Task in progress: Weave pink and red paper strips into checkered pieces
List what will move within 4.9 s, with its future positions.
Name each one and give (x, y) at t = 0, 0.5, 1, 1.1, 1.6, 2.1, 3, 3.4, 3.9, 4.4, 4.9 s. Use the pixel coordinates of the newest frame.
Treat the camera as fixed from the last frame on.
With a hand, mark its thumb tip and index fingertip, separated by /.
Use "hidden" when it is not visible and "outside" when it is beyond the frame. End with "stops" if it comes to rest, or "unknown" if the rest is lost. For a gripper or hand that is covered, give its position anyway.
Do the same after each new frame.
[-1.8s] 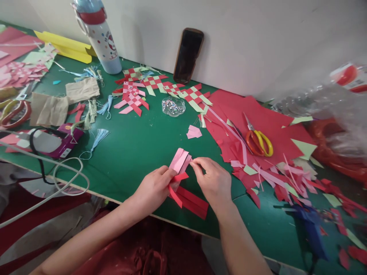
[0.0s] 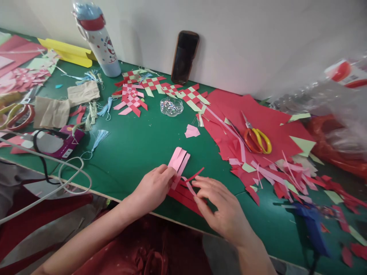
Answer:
left hand: (167, 178)/(173, 183) (169, 179)/(175, 180) (169, 179)/(179, 176) (169, 179)/(179, 177) (173, 177)/(170, 185) (171, 176)/(168, 183) (166, 181)/(178, 182) (167, 183)/(172, 180) (170, 184)/(173, 180) (168, 190)/(172, 177) (169, 196)/(173, 179)
right hand: (200, 196)/(196, 199) (197, 169)/(195, 164) (187, 186)/(188, 184) (186, 186)/(187, 188) (190, 162)/(191, 164) (187, 169)/(189, 174) (183, 202)/(176, 198) (186, 174)/(186, 173) (186, 167)/(187, 170) (184, 170)/(185, 170) (180, 172)/(184, 177)

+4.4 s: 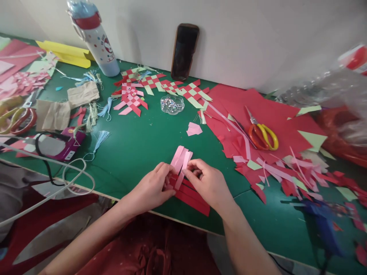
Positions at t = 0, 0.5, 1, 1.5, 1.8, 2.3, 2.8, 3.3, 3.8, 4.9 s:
left hand: (170, 189)/(175, 177) (172, 196)/(176, 179) (175, 190)/(180, 185) (176, 188)/(181, 187) (173, 188)/(181, 186) (171, 186)/(174, 186) (175, 183)/(175, 185) (167, 179)/(175, 175) (169, 179)/(174, 178) (168, 180)/(173, 182)
right hand: (186, 169)/(187, 169) (183, 171)/(187, 176) (192, 172)/(191, 173) (194, 183)/(192, 182) (191, 190)/(183, 181) (190, 190)/(183, 182) (189, 189)/(183, 182) (188, 162)/(185, 148) (201, 192)/(196, 195) (184, 156)/(183, 151)

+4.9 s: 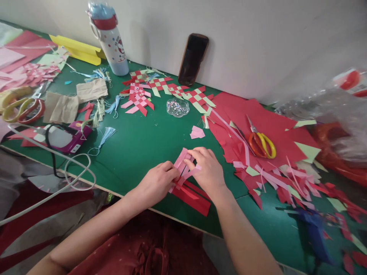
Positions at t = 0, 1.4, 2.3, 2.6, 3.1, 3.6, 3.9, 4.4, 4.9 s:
left hand: (170, 179)/(175, 182) (169, 178)/(174, 183) (173, 176)/(177, 178) (169, 177)/(179, 172) (171, 178)/(177, 177) (170, 173)/(175, 173) (168, 180)/(178, 180) (172, 178)/(178, 182) (174, 181)/(178, 179)
right hand: (187, 158)/(186, 153) (194, 170)/(185, 169) (184, 203)/(182, 202) (189, 192)/(183, 194) (191, 196)/(184, 197) (189, 202)/(182, 203) (191, 192)/(184, 190) (191, 162)/(189, 162) (198, 178)/(196, 173)

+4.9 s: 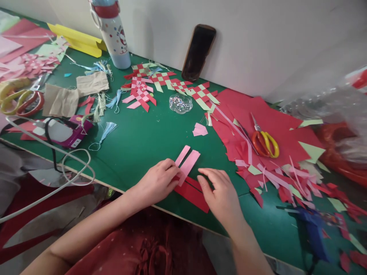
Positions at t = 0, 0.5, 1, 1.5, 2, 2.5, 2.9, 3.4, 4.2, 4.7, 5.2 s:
left hand: (176, 178)/(180, 177) (176, 183)/(181, 176) (176, 183)/(183, 176) (177, 175)/(181, 178) (184, 176)/(186, 181) (182, 174)/(186, 179) (181, 175)/(183, 183) (181, 180)/(194, 176) (168, 189)/(174, 179) (172, 184)/(176, 178) (169, 190)/(176, 185)
right hand: (200, 176)/(198, 170) (191, 176)/(192, 175) (191, 191)/(188, 191) (187, 198)/(181, 196) (189, 197)/(182, 192) (193, 197)/(188, 198) (198, 172)/(196, 176) (209, 164)/(208, 158) (189, 190)/(183, 181) (192, 188)/(185, 178) (194, 188)/(189, 178)

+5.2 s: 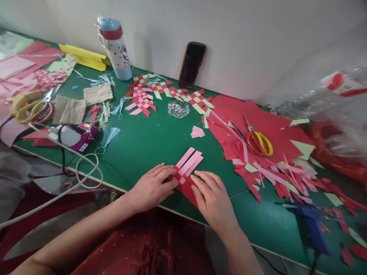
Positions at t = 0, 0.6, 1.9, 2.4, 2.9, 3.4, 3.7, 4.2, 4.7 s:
pink and red woven paper strips: (185, 176) (183, 176) (185, 182) (187, 178) (185, 178) (184, 180) (182, 184) stops
left hand: (171, 189)/(178, 184) (175, 186)/(180, 168) (171, 193)/(178, 181) (180, 189)/(191, 175) (183, 170)/(197, 169) (185, 166)/(200, 162) (193, 170)/(204, 159) (194, 169)/(205, 160) (188, 183)/(200, 162)
right hand: (194, 185)/(189, 177) (185, 187)/(182, 176) (188, 166)/(175, 167) (188, 204)/(186, 187) (181, 213)/(186, 188) (185, 220)/(184, 194) (187, 225)/(185, 194) stops

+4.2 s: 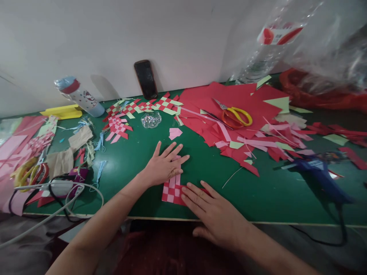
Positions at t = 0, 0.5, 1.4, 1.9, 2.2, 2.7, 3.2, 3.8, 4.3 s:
pink and red woven paper strips: (174, 188) (174, 189) (176, 190) (171, 188) (171, 187) (175, 189) (175, 189) (177, 202) (183, 184)
left hand: (181, 169)/(189, 156) (178, 185)/(181, 161) (178, 223)/(182, 204) (210, 241)/(204, 195) (210, 246)/(207, 198) (176, 213)/(170, 185) (172, 218)/(168, 188) (172, 224)/(176, 203) (178, 190)/(181, 176)
right hand: (193, 230)/(180, 197) (191, 230)/(179, 196) (189, 182)/(180, 165) (154, 165)/(151, 153) (154, 165)/(150, 152) (155, 164)/(151, 152) (170, 174)/(162, 161) (193, 216)/(181, 209) (187, 187)/(189, 191)

